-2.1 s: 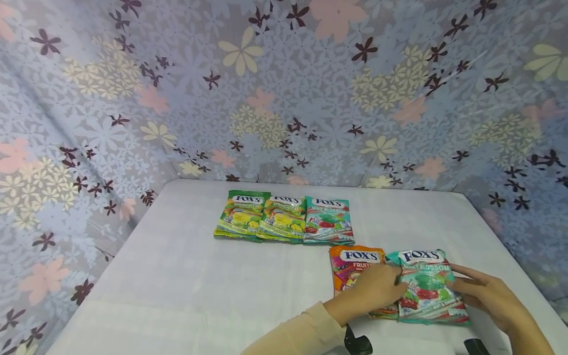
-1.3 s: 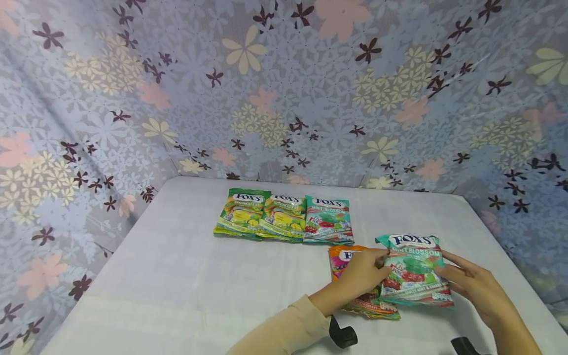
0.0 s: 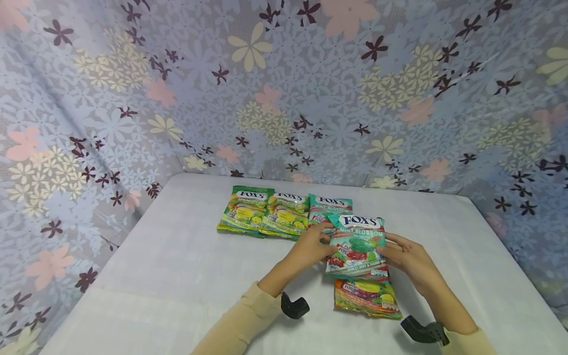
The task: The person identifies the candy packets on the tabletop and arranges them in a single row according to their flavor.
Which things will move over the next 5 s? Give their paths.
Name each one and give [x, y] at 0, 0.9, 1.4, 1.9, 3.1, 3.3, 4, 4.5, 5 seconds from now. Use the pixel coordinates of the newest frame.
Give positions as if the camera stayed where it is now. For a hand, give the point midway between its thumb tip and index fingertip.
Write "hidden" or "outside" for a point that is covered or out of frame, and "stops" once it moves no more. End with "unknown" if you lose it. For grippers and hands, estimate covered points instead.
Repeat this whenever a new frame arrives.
teal Fox's Mint Blossom candy packet: [358, 247] [346, 246] [349, 246] [364, 238] [377, 222] stops
left hand: [344, 237] [330, 233] [333, 233] [349, 226] [366, 216] [368, 218] [368, 219] [364, 224] [348, 243]
right hand: [384, 236] [375, 234] [377, 234] [391, 226] [401, 215] [401, 216] [402, 217] [395, 217] [393, 233]

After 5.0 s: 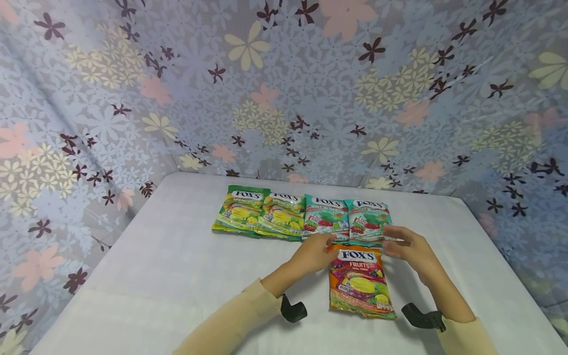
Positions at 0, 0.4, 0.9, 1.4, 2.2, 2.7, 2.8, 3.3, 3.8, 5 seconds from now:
orange Fox's Fruits candy packet: [359, 281] [359, 281] [359, 281] [358, 280] [341, 262] [334, 256] [333, 255] [333, 255] [336, 253] [357, 249]
left hand: [344, 243] [336, 259] [338, 265] [339, 266] [325, 253] [319, 246] [318, 245] [317, 243] [317, 243] [341, 238]
right hand: [388, 233] [389, 254] [385, 265] [383, 263] [367, 248] [361, 246] [360, 248] [359, 249] [361, 248] [383, 245]

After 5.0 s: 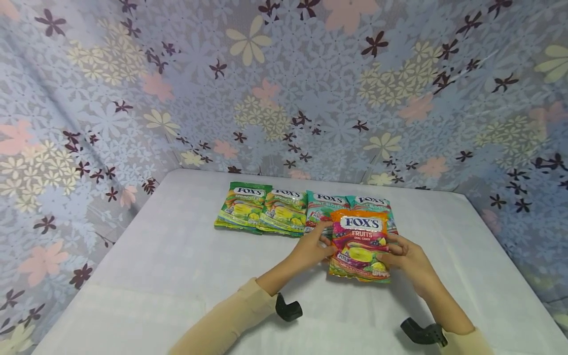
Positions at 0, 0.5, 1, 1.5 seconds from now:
orange Fox's Fruits candy packet: [359, 246] [394, 238] [409, 231] [418, 227]
left hand: [343, 235] [378, 231] [393, 231] [399, 239]
right hand: [385, 241] [418, 236] unknown

